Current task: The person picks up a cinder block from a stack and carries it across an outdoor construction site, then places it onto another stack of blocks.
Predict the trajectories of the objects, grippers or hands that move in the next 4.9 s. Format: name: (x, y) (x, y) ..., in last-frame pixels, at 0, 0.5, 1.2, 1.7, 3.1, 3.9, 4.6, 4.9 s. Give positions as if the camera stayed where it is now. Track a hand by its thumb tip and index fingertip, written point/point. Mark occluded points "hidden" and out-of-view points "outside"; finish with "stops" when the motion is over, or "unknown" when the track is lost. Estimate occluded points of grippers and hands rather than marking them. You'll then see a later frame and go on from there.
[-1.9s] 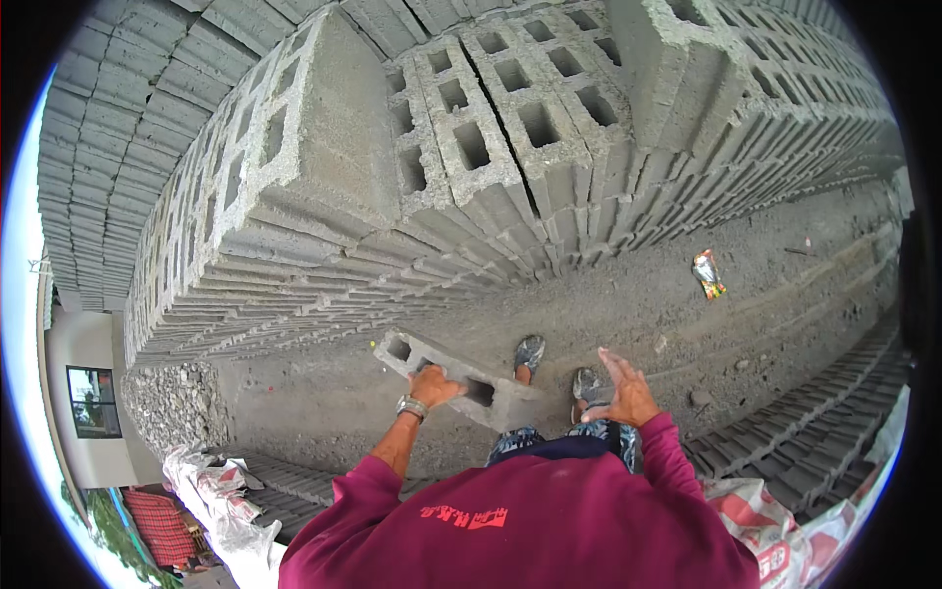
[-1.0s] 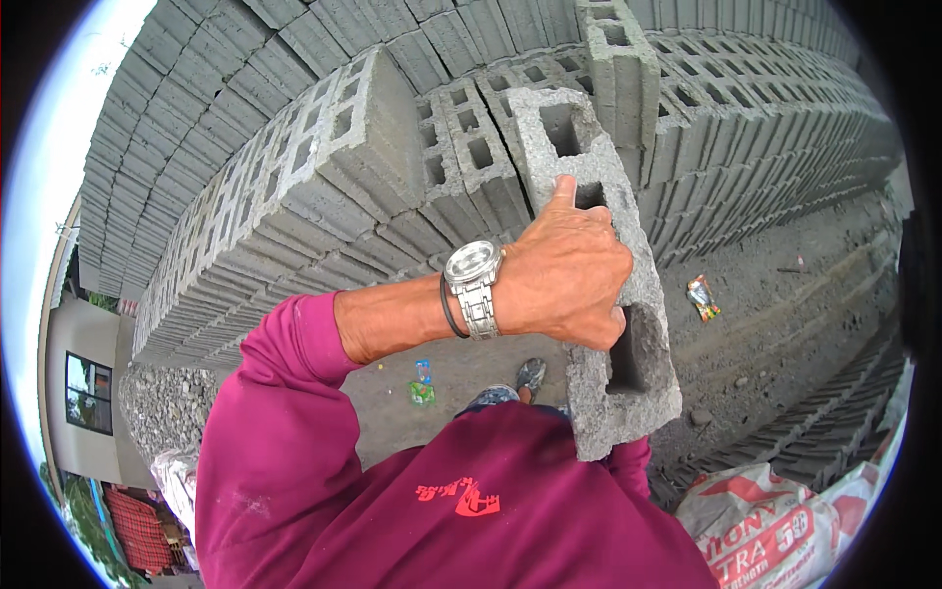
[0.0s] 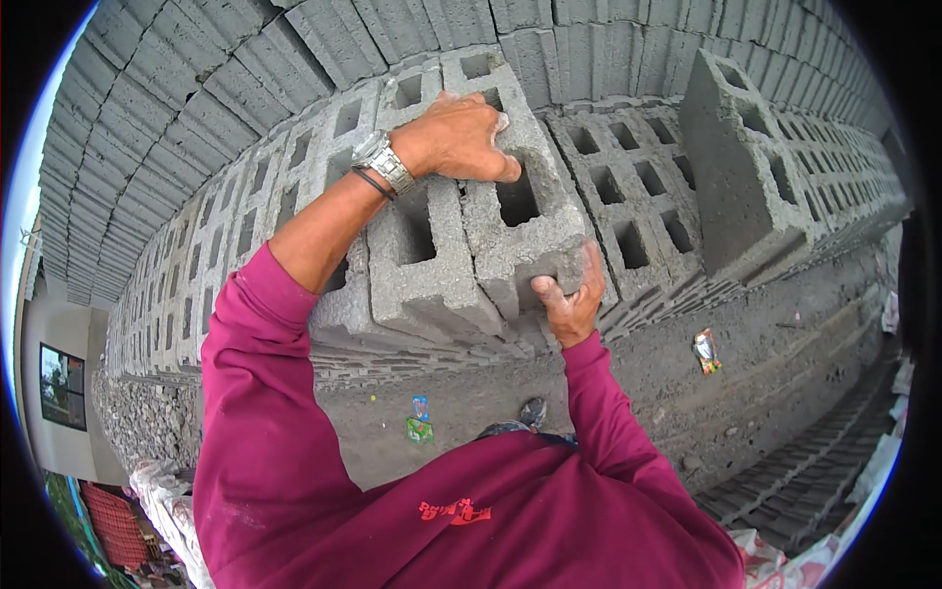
gray three-hole cinder block: (515, 180) (614, 92) (614, 92) (614, 92) (614, 92) (614, 92) hidden hidden
gray three-hole cinder block: (740, 165) (740, 165) (718, 171) (667, 165) (518, 159) (635, 92) hidden hidden
left hand: (503, 164)/(469, 143) (492, 149)/(476, 120) (756, 168)/(739, 141) (726, 167)/(713, 140) (564, 108)/(541, 57) (462, 501)/(463, 499) (293, 516)/(299, 516) (257, 514)/(262, 514)
right hand: (526, 284)/(569, 225) (582, 346)/(605, 274) (731, 267)/(760, 230) (706, 298)/(719, 246) (586, 285)/(622, 208) (609, 426)/(617, 415) (338, 418)/(339, 414) (256, 457)/(259, 453)

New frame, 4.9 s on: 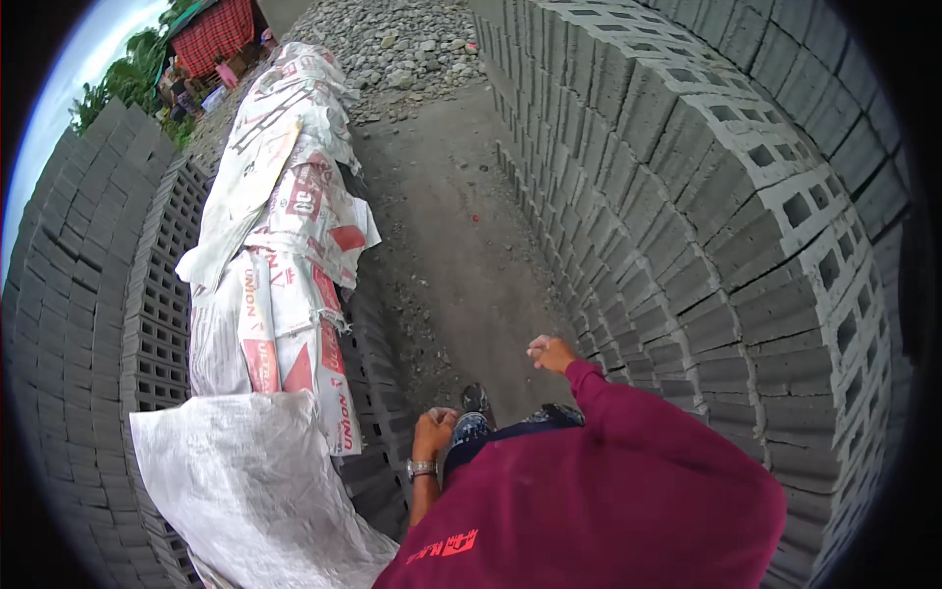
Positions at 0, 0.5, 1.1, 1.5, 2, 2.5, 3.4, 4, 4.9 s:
left hand: (452, 410)/(451, 410) (431, 202)/(432, 206) (389, 93)/(391, 99) (422, 35)/(423, 39) (448, 48)/(445, 50) (501, 25)/(500, 26) (570, 10)/(570, 11) outside (635, 0)/(634, 2)
right hand: (535, 353)/(536, 349) (561, 339)/(573, 347) (473, 104)/(476, 109) (468, 139)/(471, 145) (512, 65)/(511, 67) (551, 36)/(551, 40) (636, 20)/(637, 24) (655, 17)/(656, 20) (675, 2)/(675, 4)

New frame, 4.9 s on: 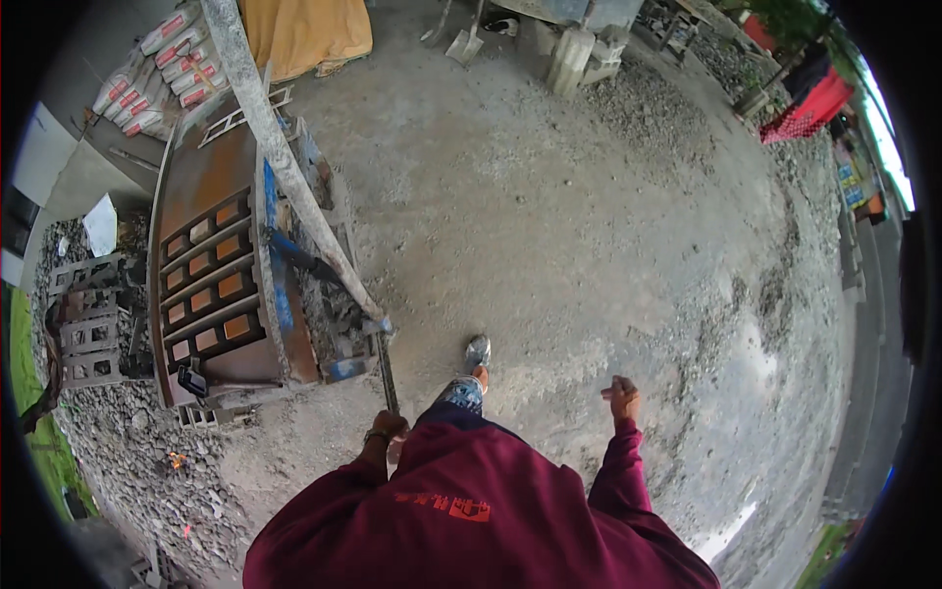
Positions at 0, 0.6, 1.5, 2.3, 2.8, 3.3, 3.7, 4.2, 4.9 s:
left hand: (400, 421)/(398, 425) (428, 211)/(429, 219) (382, 84)/(378, 87) outside/(365, 3) outside outside outside outside outside
right hand: (609, 377)/(608, 374) (567, 275)/(564, 283) (482, 57)/(485, 63) outside outside outside outside outside outside

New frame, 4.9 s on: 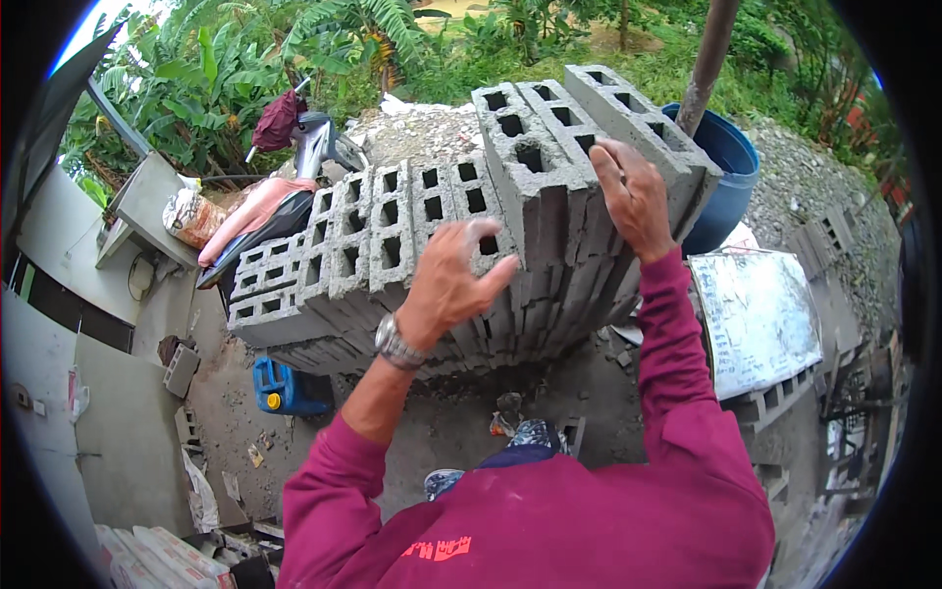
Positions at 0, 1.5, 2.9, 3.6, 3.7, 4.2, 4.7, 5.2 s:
rough gray three-hole cinder block: (524, 162) (467, 201) (474, 224) (453, 229) (448, 224) (422, 321) (402, 454) (454, 456)
gray three-hole cinder block: (577, 150) (577, 165) (609, 284) (518, 588) outside outside (488, 585) outside
left hand: (511, 260)/(493, 221) (463, 277)/(451, 195) (491, 235)/(475, 214) (469, 227)/(465, 210) (466, 236)/(451, 215) (374, 435)/(361, 390) (400, 464)/(394, 441) (422, 479)/(428, 462)
right hand: (599, 154)/(603, 144) (579, 196)/(573, 141) (599, 350)/(614, 278) outside/(514, 587) outside outside outside outside

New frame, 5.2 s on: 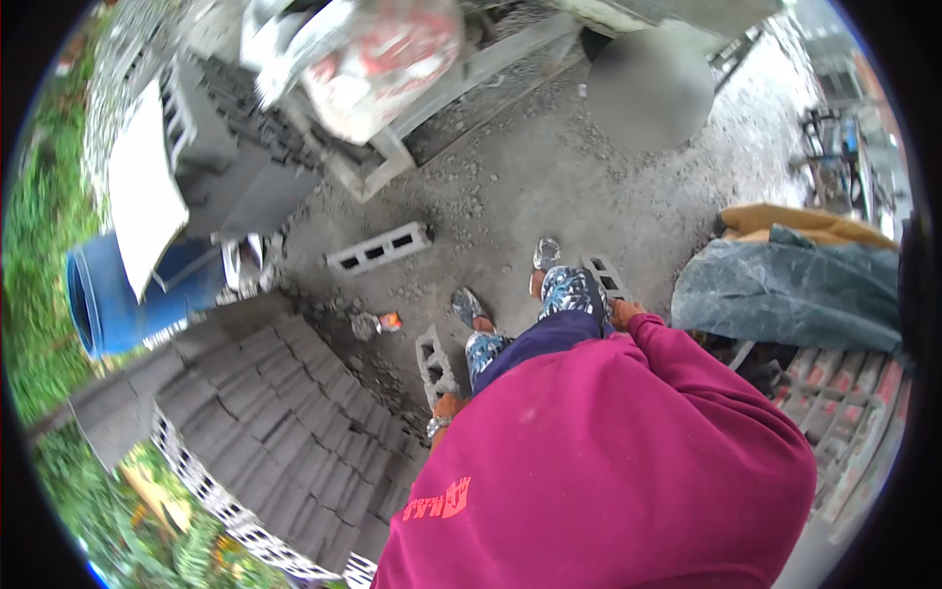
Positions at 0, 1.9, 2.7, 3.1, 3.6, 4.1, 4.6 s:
rough gray three-hole cinder block: (437, 370) (749, 108) (770, 72) (769, 52) (775, 40) (786, 36) (804, 52)
gray three-hole cinder block: (605, 283) (755, 209) (796, 153) (800, 114) (811, 90) stops
left hand: (467, 399)/(450, 399) (749, 110)/(741, 107) (775, 79)/(766, 72) (773, 57)/(767, 54) (778, 42)/(774, 40) (787, 34)/(783, 32) (803, 46)/(799, 44)
right hand: (604, 320)/(606, 301) (752, 215)/(750, 217) (795, 151)/(793, 158) (802, 116)/(800, 119) (811, 89)/(810, 91) (809, 77)/(807, 79) (815, 81)/(812, 83)

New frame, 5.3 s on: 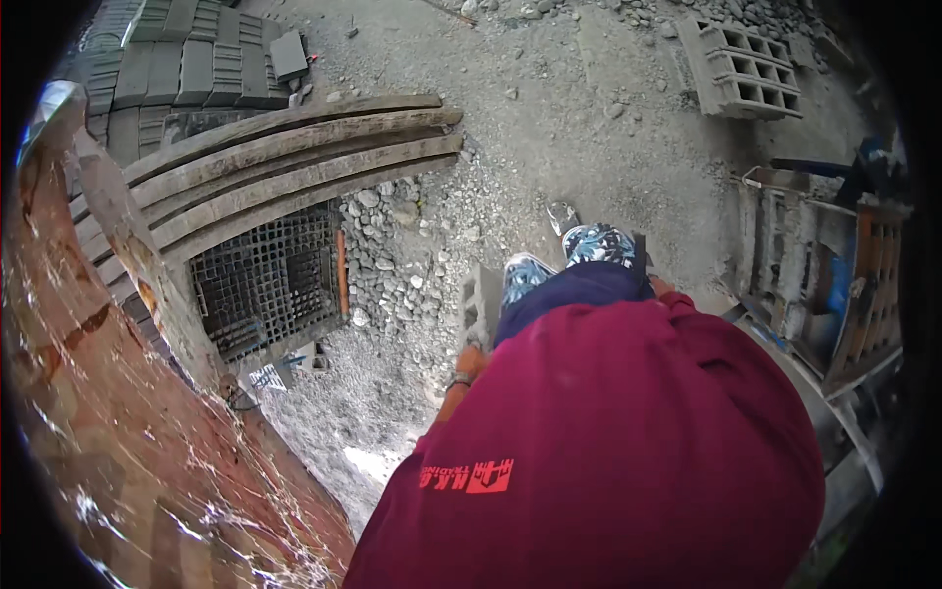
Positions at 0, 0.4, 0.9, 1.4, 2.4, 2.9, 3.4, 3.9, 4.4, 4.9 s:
rough gray three-hole cinder block: (478, 309) (440, 158) (375, 58) (332, 22) outside outside (207, 23) (182, 60) (164, 92) (150, 121)
gray three-hole cinder block: (642, 258) (602, 89) outside outside outside outside (208, 5) (185, 37) (178, 54) (161, 83)
left hand: (498, 357)/(478, 358) (446, 199)/(445, 201) (384, 72)/(389, 81) (341, 18)/(343, 27) outside outside (210, 8)/(214, 10) (182, 49)/(186, 51) (164, 82)/(167, 84) (149, 111)/(152, 113)
right hand: (636, 291)/(641, 275) (604, 127)/(610, 99) outside outside outside outside outside (186, 31)/(189, 31) (179, 53)/(182, 52) (161, 80)/(164, 77)

